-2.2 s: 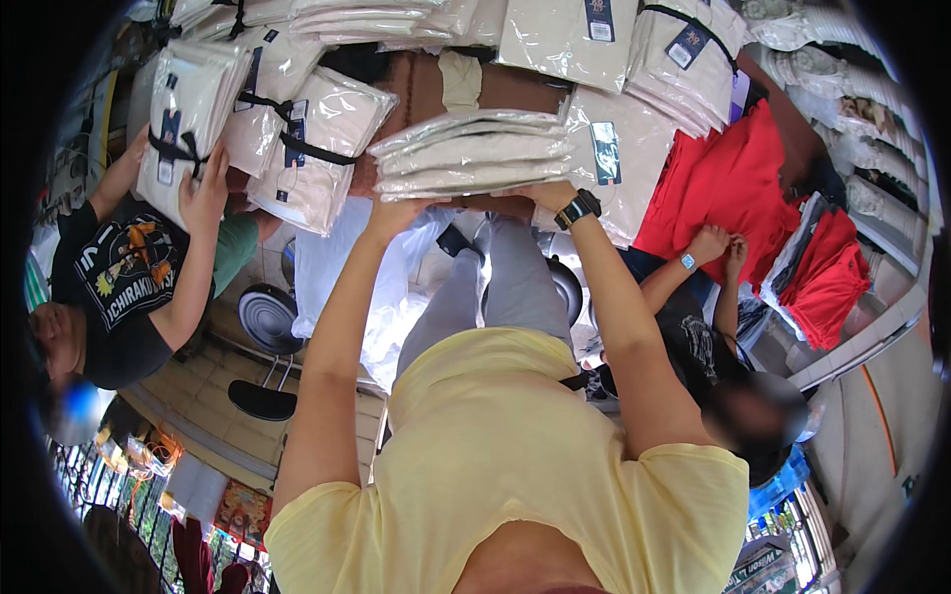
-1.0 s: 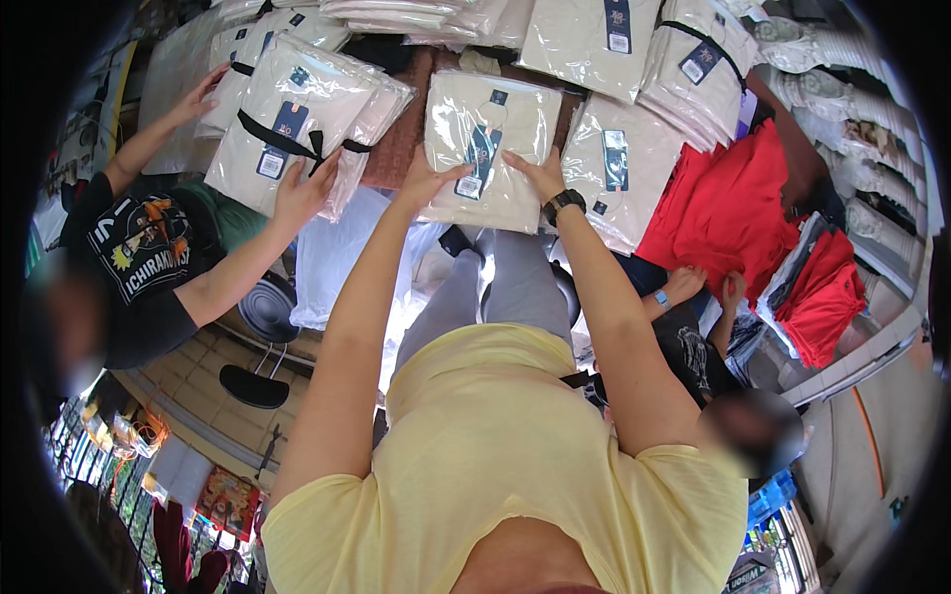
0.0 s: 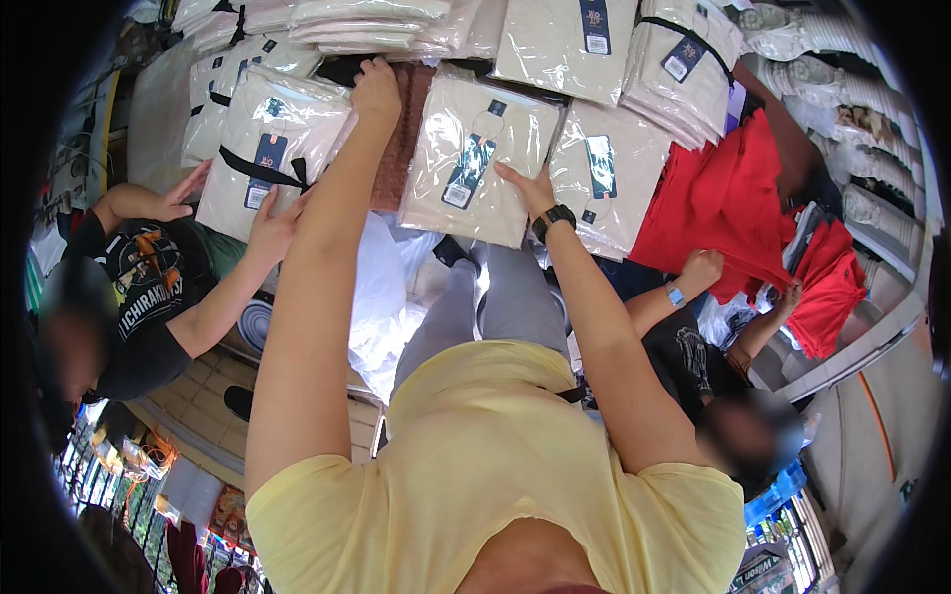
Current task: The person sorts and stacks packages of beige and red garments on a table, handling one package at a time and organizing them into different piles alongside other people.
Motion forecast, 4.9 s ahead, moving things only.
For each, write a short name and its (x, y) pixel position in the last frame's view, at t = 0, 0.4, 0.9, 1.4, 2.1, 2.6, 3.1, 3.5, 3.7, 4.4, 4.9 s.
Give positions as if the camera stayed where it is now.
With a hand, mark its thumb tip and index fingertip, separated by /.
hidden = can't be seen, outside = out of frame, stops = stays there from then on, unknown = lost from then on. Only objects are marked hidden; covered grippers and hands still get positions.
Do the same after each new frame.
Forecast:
stack of plastic-wrapped beige garments: (478, 154) (478, 156) (479, 155) (477, 154) (478, 155) (481, 154) (481, 151) (478, 170) (483, 143) (462, 176) (507, 194)
black fabric ribbon: (371, 64) (368, 118) (355, 150) (362, 132) (246, 83) (361, 95) (381, 89) (397, 84) (397, 84) (418, 104) (434, 119)
left hand: (396, 73)/(383, 67) (374, 155)/(377, 144) (344, 209)/(351, 185) (324, 155)/(306, 115) unknown
right hand: (501, 169)/(523, 156) (500, 166)/(519, 152) (501, 166)/(523, 151) (499, 166)/(520, 151) (502, 165)/(523, 151) (502, 166)/(523, 151) (501, 182)/(513, 153) (529, 157)/(522, 134) (517, 161)/(521, 130) (495, 171)/(503, 143) (557, 219)/(541, 191)

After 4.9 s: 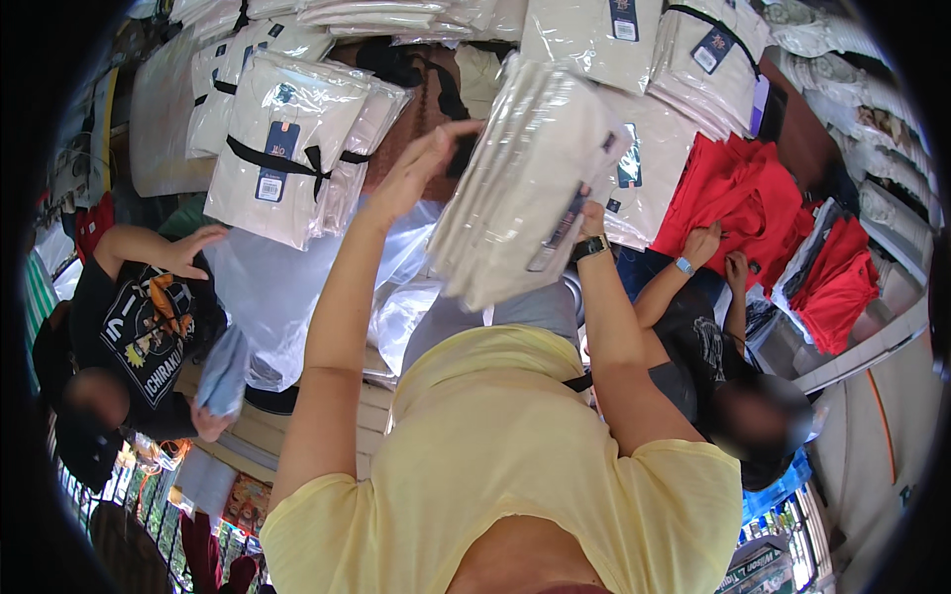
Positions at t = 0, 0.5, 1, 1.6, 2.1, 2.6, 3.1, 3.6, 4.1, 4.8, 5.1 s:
stack of plastic-wrapped beige garments: (528, 181) (632, 206) (477, 144) (487, 145) (486, 148) (484, 146) (479, 147) (475, 146) (506, 155) (514, 154) (506, 155)
black fabric ribbon: (453, 107) (475, 146) (503, 165) (531, 186) (534, 205) (588, 184) (581, 166) (537, 159) (441, 94) (578, 182) (577, 186)
left hand: (465, 149)/(472, 130) (534, 232)/(540, 199) (456, 118)/(442, 105) (463, 128)/(423, 96) (464, 126)/(431, 101) (464, 128)/(434, 104) (462, 127)/(439, 106) (454, 129)/(433, 108) (497, 148)/(461, 113) (481, 127)/(453, 107) (445, 117)/(444, 98)
right hand: (579, 207)/(562, 178) (650, 243)/(643, 213) (510, 157)/(499, 146) (529, 176)/(532, 170) (576, 216)/(580, 210) (598, 203)/(615, 186) (537, 167)/(540, 154) (541, 169)/(546, 165) (569, 164)/(571, 165) (587, 181)/(586, 170) (579, 192)/(574, 185)

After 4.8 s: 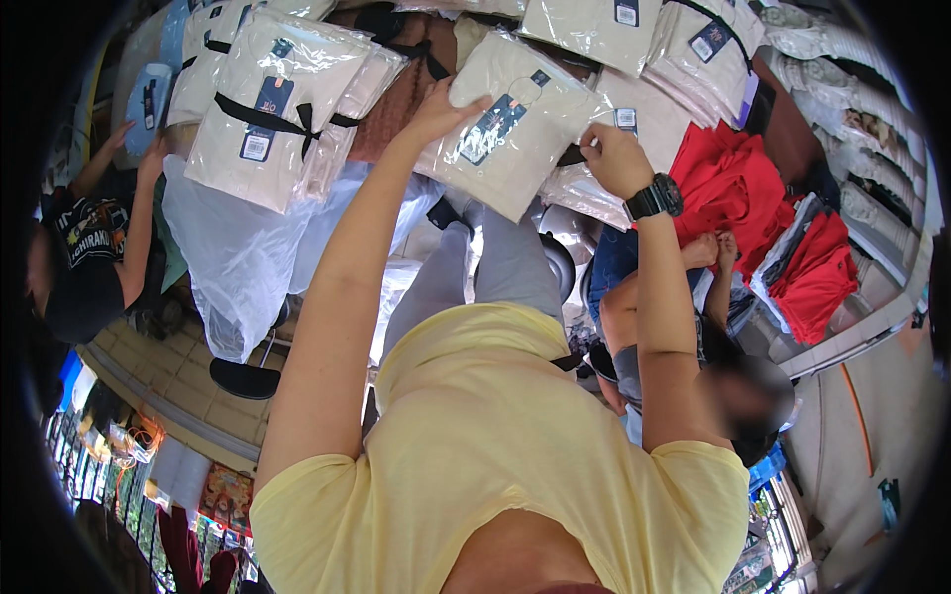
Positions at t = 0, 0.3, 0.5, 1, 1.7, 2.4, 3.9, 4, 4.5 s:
stack of plastic-wrapped beige garments: (510, 123) (501, 123) (501, 123) (501, 123) (493, 128) stops
black fabric ribbon: (571, 154) (566, 162) (567, 168) (571, 145) (439, 86) (578, 111) (501, 111) (504, 107) (528, 119)
left hand: (474, 98)/(445, 78) (437, 88)/(437, 70) (421, 73)/(416, 63) (422, 86)/(409, 69) (452, 171)/(414, 154) (390, 77)/(397, 76) (439, 94)/(429, 68) (449, 96)/(443, 72) (437, 89)/(438, 70)
right hand: (580, 154)/(580, 144) (570, 165)/(565, 158) (581, 185)/(584, 172) (567, 120)/(576, 119) (506, 66)/(532, 41) (579, 149)/(584, 142) (444, 77)/(440, 64) (435, 72)/(432, 61) (524, 114)/(538, 102)

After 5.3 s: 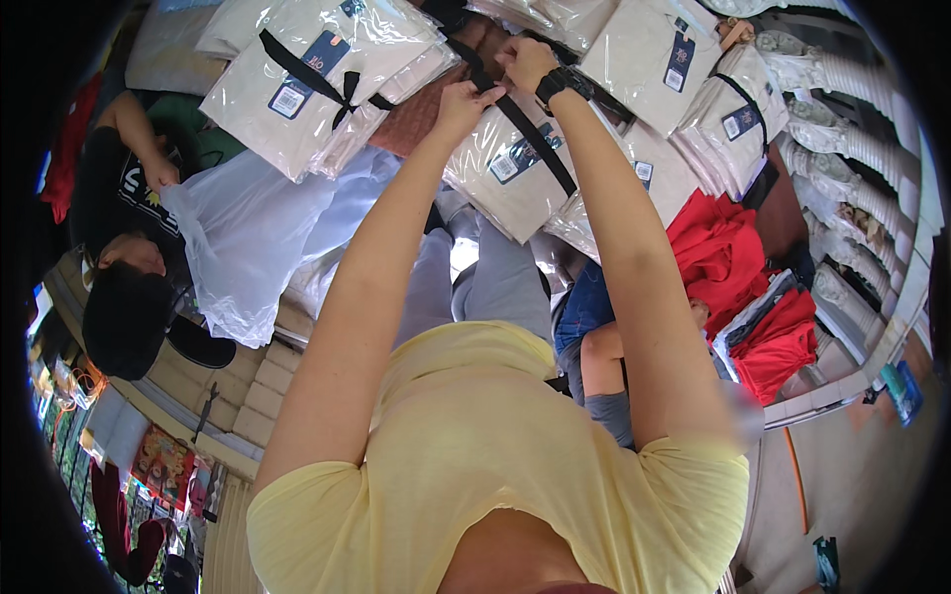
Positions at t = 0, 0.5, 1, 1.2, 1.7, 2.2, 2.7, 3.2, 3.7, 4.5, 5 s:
black fabric ribbon: (528, 131) (529, 129) (530, 131) (532, 132) (526, 137) (520, 133) (518, 136) (521, 133) (487, 106) (504, 122) (500, 106)
left hand: (502, 91)/(500, 93) (494, 83)/(493, 80) (496, 86)/(496, 82) (499, 84)/(498, 80) (492, 91)/(489, 83) (482, 95)/(485, 106) (457, 102)/(446, 102) (490, 100)/(490, 93) (478, 104)/(475, 96) (463, 92)/(458, 85) (493, 97)/(475, 106)
right hand: (493, 60)/(498, 57) (503, 56)/(502, 52) (500, 65)/(500, 66) (497, 66)/(493, 67) (496, 94)/(507, 71) (500, 87)/(506, 78) (531, 105)/(535, 99) (502, 77)/(520, 58) (493, 101)/(503, 97) (522, 103)/(531, 106) (508, 100)/(514, 94)

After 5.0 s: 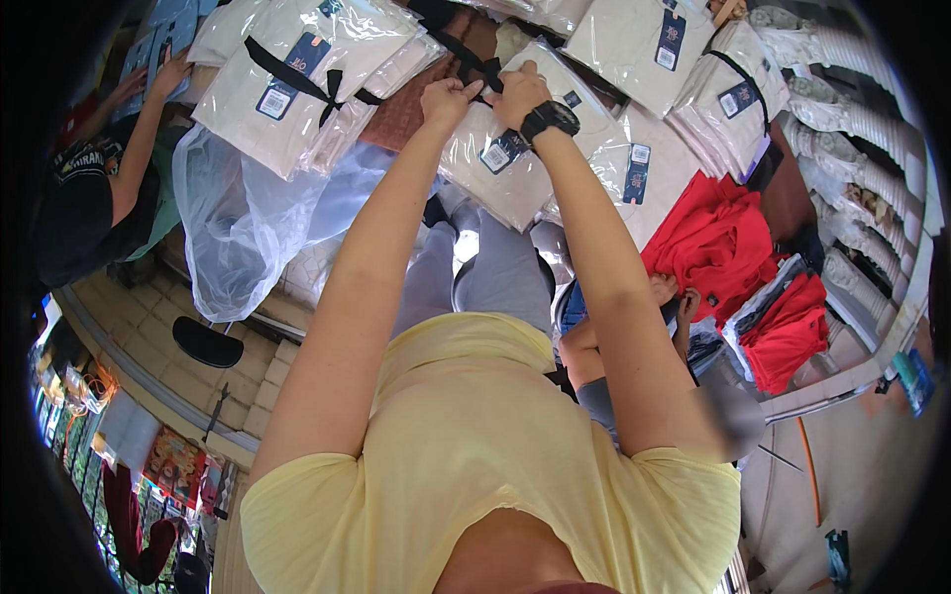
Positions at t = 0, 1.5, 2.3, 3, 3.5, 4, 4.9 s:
black fabric ribbon: (489, 95) (521, 132) (487, 91) stops
left hand: (481, 87)/(464, 97) (461, 67)/(461, 78) (489, 83)/(483, 93) (468, 81)/(471, 70) (481, 77)/(485, 65) (487, 81)/(480, 80) (479, 94)/(481, 87)
right hand: (495, 88)/(501, 82) (514, 81)/(519, 92) (488, 88)/(505, 61) (489, 93)/(489, 87) (490, 91)/(501, 80) stops

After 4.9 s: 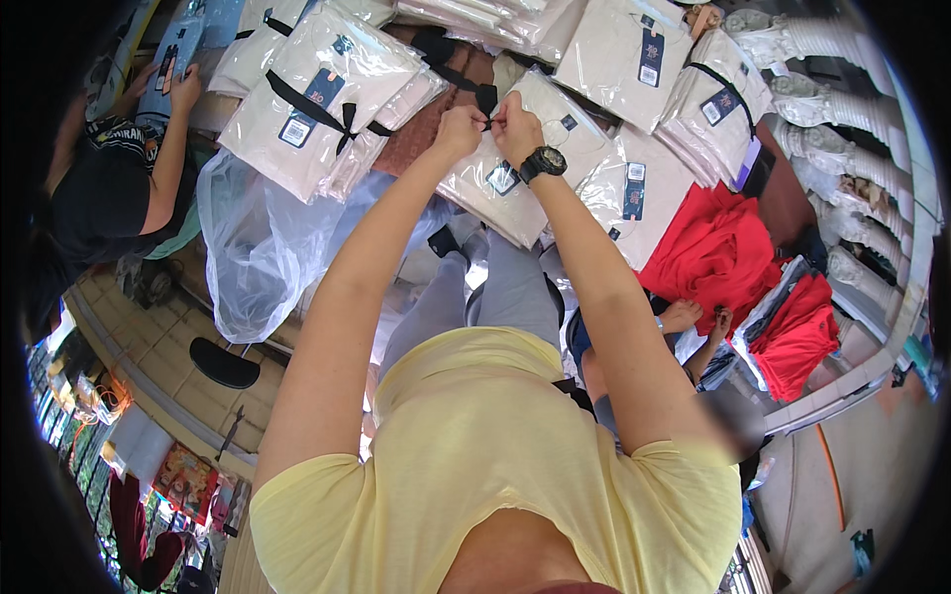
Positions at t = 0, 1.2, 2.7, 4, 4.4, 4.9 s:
black fabric ribbon: (489, 120) (480, 122) (489, 125) (502, 168) (502, 170) (510, 165)
left hand: (482, 124)/(483, 118) (464, 118)/(467, 113) (479, 109)/(481, 114) (441, 173)/(416, 177) (501, 226)/(489, 209) (487, 228)/(464, 214)
right hand: (498, 121)/(506, 106) (502, 127)/(500, 119) (505, 138)/(502, 132) (597, 126)/(595, 111) (518, 105)/(533, 96) (524, 106)/(538, 87)

